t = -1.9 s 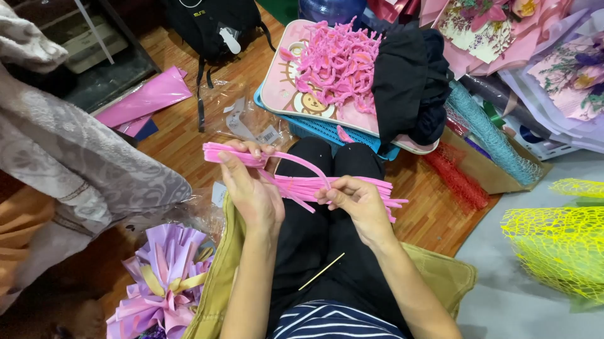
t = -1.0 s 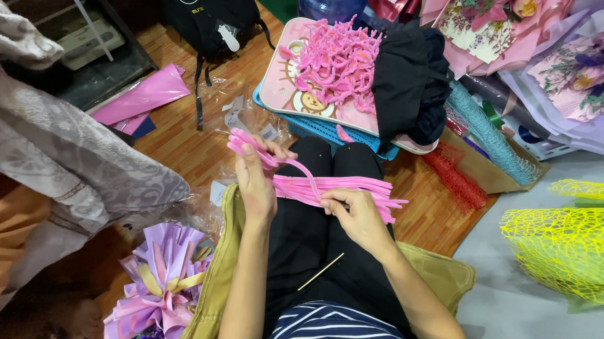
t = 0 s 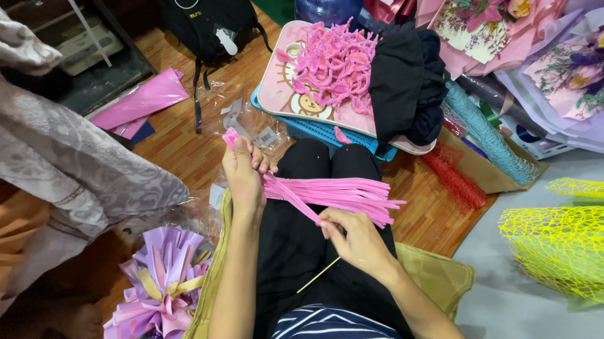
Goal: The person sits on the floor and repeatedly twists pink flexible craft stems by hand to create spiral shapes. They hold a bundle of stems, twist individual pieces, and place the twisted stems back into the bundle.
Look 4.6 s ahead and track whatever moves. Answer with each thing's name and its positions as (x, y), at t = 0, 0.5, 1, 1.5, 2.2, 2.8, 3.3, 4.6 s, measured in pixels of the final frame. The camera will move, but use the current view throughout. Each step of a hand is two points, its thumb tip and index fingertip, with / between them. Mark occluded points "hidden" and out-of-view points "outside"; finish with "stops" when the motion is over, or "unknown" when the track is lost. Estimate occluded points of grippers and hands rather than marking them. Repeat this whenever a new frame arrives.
small bunch of pink pipe cleaners: (268, 179) (282, 158) (291, 167) (290, 172) (318, 187) (317, 194) (333, 211) (323, 183)
left hand: (235, 138)/(252, 151) (275, 147)/(284, 142) (281, 150)/(285, 149) (277, 158)/(279, 154) (317, 167)/(319, 165) (305, 182)/(309, 193) (336, 223)/(343, 233) (320, 171)/(312, 173)
right hand: (323, 224)/(318, 229) (333, 213)/(332, 218) (343, 215)/(339, 216) (345, 210)/(347, 216) (333, 200)/(320, 192) (323, 207)/(323, 206) (330, 215)/(316, 204) (327, 179)/(325, 181)

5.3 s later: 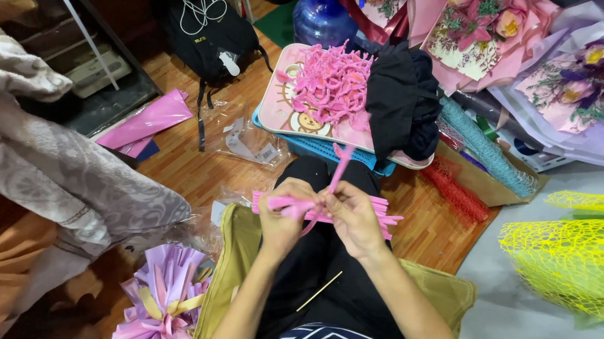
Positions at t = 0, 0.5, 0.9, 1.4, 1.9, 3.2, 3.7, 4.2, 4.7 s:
small bunch of pink pipe cleaners: (319, 204) (328, 182) (298, 184) (288, 188) (289, 194) (310, 215) (299, 184) (305, 185) (309, 197)
thin wooden skewer: (320, 291) (320, 291) (320, 291) (320, 292) (328, 262) (379, 161) (319, 272) (333, 224) (328, 259)
left hand: (323, 199)/(315, 206) (329, 201)/(327, 173) (299, 177)/(304, 175) (294, 187)/(298, 189) (296, 191)/(296, 200) (297, 215)/(310, 221) (282, 183)/(299, 177) (292, 179)/(303, 179) (292, 191)/(306, 191)
right hand: (324, 194)/(322, 194) (335, 178)/(330, 178) (322, 207)/(316, 192) (330, 278)/(335, 281) (333, 260)/(328, 267) (373, 155)/(370, 155) (329, 267)/(325, 269) (346, 228)/(338, 228) (337, 259)/(336, 258)

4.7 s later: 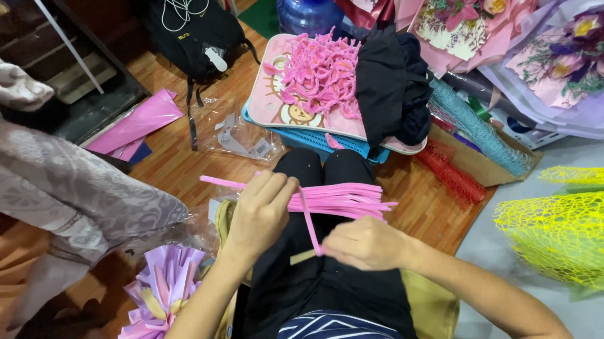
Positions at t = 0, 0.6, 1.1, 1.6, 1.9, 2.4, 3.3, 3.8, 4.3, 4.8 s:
small bunch of pink pipe cleaners: (296, 190) (322, 216) (326, 216) (314, 200) (324, 201) (323, 202) (330, 209) (325, 204) (328, 209) (333, 208)
thin wooden skewer: (316, 252) (353, 172) (346, 168) (331, 216) (339, 182) hidden hidden (326, 189) (329, 199) (332, 201)
left hand: (279, 186)/(293, 185) (309, 224)/(322, 222) (313, 224)/(323, 225) (303, 201)/(310, 205) (312, 215)/(320, 213) (309, 208)/(319, 211) (323, 202)/(326, 213) (328, 194)/(330, 203) (327, 200)/(328, 213) (340, 206)/(340, 210)
right hand: (328, 250)/(328, 250) (360, 178)/(358, 181) (353, 179)/(351, 179) (342, 214)/(343, 218) (347, 190)/(347, 193) (350, 203)/(341, 203) (348, 205)/(352, 210) (346, 198)/(339, 196) (353, 209)/(349, 204) (356, 207)/(358, 204)

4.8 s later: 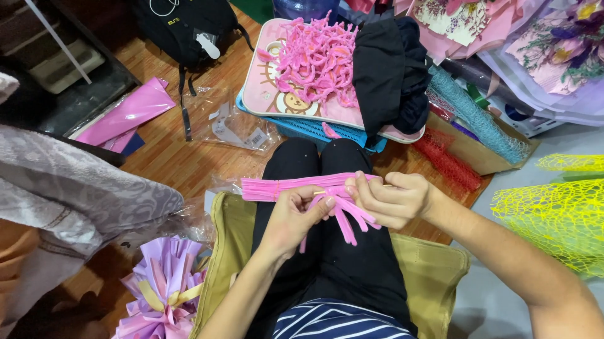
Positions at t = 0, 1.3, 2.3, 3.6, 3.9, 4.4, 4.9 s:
small bunch of pink pipe cleaners: (332, 199) (262, 172) (265, 185) (284, 209) (318, 208) (286, 180) (315, 199)
thin wooden skewer: (332, 192) (363, 169) (360, 171) (353, 169) (357, 164) (364, 155) (333, 167)
left hand: (339, 197)/(339, 200) (258, 175)/(248, 158) (263, 187)/(261, 179) (283, 209)/(293, 205) (307, 201)/(315, 212) (286, 182)/(290, 180) (311, 195)/(321, 196)
right hand: (357, 197)/(358, 195) (353, 174)/(346, 154) (361, 171)/(354, 165) (351, 170)/(356, 169) (328, 201)/(324, 206) (364, 156)/(366, 163) (336, 181)/(331, 174)

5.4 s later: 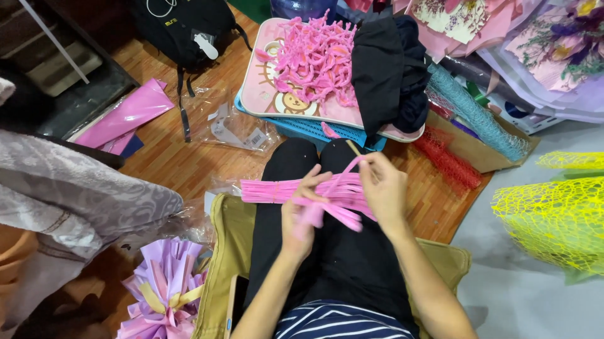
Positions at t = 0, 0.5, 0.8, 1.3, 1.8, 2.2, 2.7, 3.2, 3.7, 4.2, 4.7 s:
small bunch of pink pipe cleaners: (316, 207) (328, 207) (310, 195) (330, 201) (329, 201) (327, 194) (315, 178) (309, 178) (317, 179) (312, 180) (311, 185)
left hand: (326, 202)/(328, 204) (320, 198)/(328, 202) (325, 200)/(324, 200) (330, 194)/(331, 198) (319, 195)/(327, 196) (327, 192)/(327, 194) (317, 181)/(318, 183) (309, 180)/(312, 181) (314, 177)/(317, 173) (313, 180)/(311, 185) (311, 186)/(308, 193)
right hand: (362, 163)/(355, 162) (337, 191)/(329, 192) (359, 166)/(352, 162) (333, 189)/(335, 189) (333, 189)/(326, 185) (336, 191)/(333, 185) (330, 206)/(320, 203) (330, 199)/(321, 199) (320, 191)/(314, 186) (330, 188)/(326, 185) (341, 190)/(336, 184)

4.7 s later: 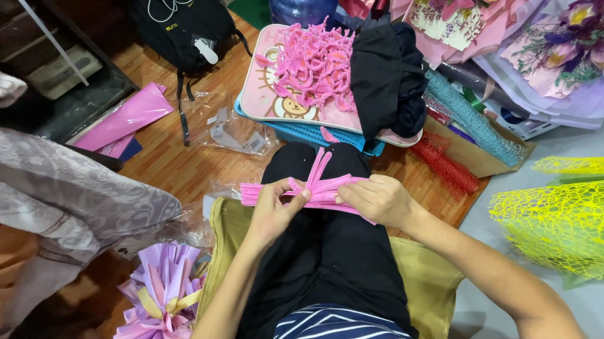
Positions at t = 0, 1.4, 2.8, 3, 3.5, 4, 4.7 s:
small bunch of pink pipe cleaners: (311, 189) (306, 205) (306, 204) (318, 209) (324, 213) (321, 206) (314, 197)
left hand: (311, 190)/(308, 198) (307, 211)/(308, 217) (304, 209)/(305, 222) (318, 215)/(315, 228) (326, 219)/(320, 234) (322, 213)/(321, 223) (307, 207)/(308, 199)
right hand: (341, 194)/(336, 189) (331, 214)/(338, 205) (381, 174)/(382, 175) (385, 168)/(389, 171) (385, 168)/(391, 170) (375, 160)/(383, 160) (313, 205)/(309, 200)

